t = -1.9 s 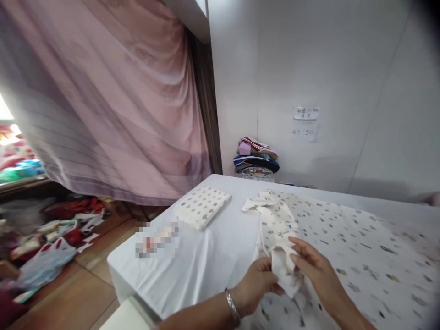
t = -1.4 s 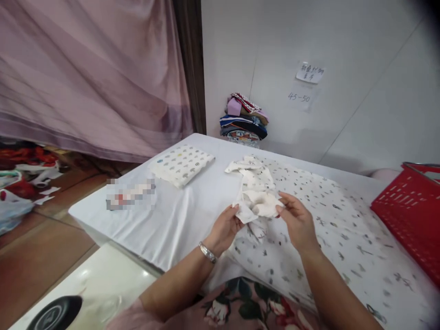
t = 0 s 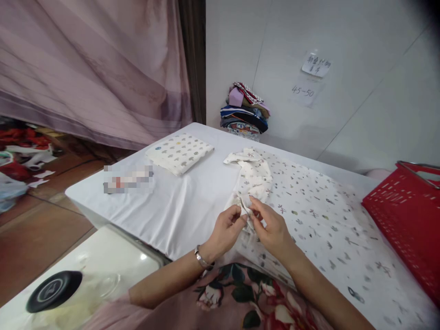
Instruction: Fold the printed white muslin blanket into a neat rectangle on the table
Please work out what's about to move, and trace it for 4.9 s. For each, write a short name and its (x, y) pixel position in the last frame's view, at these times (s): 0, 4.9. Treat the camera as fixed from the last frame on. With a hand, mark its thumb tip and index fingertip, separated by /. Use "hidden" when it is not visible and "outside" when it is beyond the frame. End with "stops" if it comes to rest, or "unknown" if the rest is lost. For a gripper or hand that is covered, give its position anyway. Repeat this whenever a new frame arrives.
printed white muslin blanket: (309, 218) (217, 184)
left hand: (246, 215)/(242, 223) (116, 176)/(118, 179)
right hand: (254, 216)/(249, 197) (231, 93)/(229, 88)

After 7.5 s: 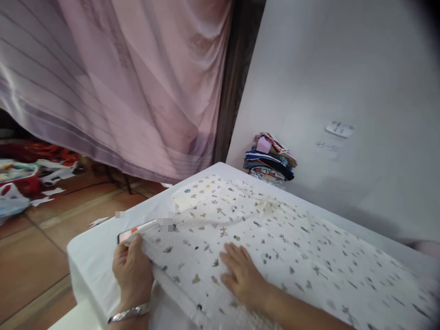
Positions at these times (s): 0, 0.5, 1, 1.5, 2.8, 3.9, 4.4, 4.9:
printed white muslin blanket: (282, 252) (323, 301) (328, 287) (328, 280) (322, 275) (317, 272) (318, 274) (318, 282)
right hand: (224, 277)/(220, 253) outside outside outside (200, 311)/(194, 314) (172, 305)/(165, 304) (160, 320)/(156, 315) outside

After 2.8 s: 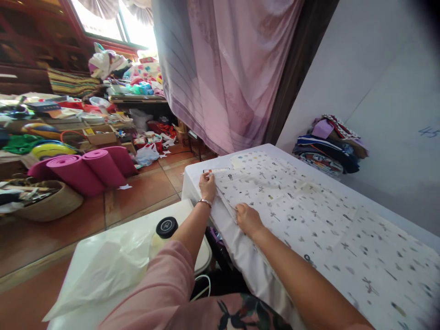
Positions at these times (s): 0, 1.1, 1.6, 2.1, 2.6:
printed white muslin blanket: (337, 229) (332, 225) (332, 225) (328, 227) (331, 234)
right hand: (239, 213)/(236, 214) (226, 205)/(222, 204) (220, 207)/(218, 205) (242, 233)/(241, 233) (252, 245)/(248, 248)

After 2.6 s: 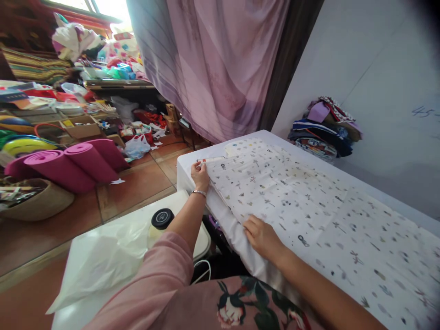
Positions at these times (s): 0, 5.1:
printed white muslin blanket: (323, 215) (306, 219)
right hand: (248, 230)/(244, 233) (404, 243)/(411, 241)

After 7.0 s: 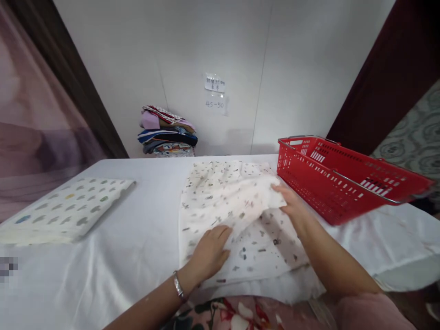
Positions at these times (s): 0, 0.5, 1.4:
left hand: (224, 251)/(232, 231) (225, 262)/(229, 247) (187, 278)/(191, 279)
right hand: (272, 190)/(270, 188) (312, 229)/(309, 224) (312, 245)/(318, 250)

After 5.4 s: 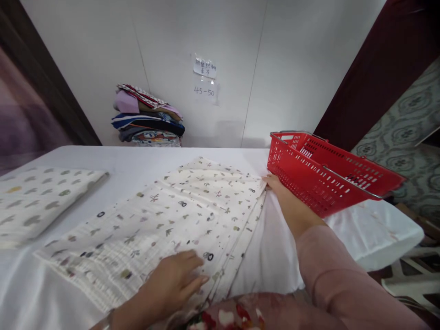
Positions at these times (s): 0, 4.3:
printed white muslin blanket: (175, 229) (196, 112)
right hand: (262, 177)/(264, 176) (281, 89)/(283, 99)

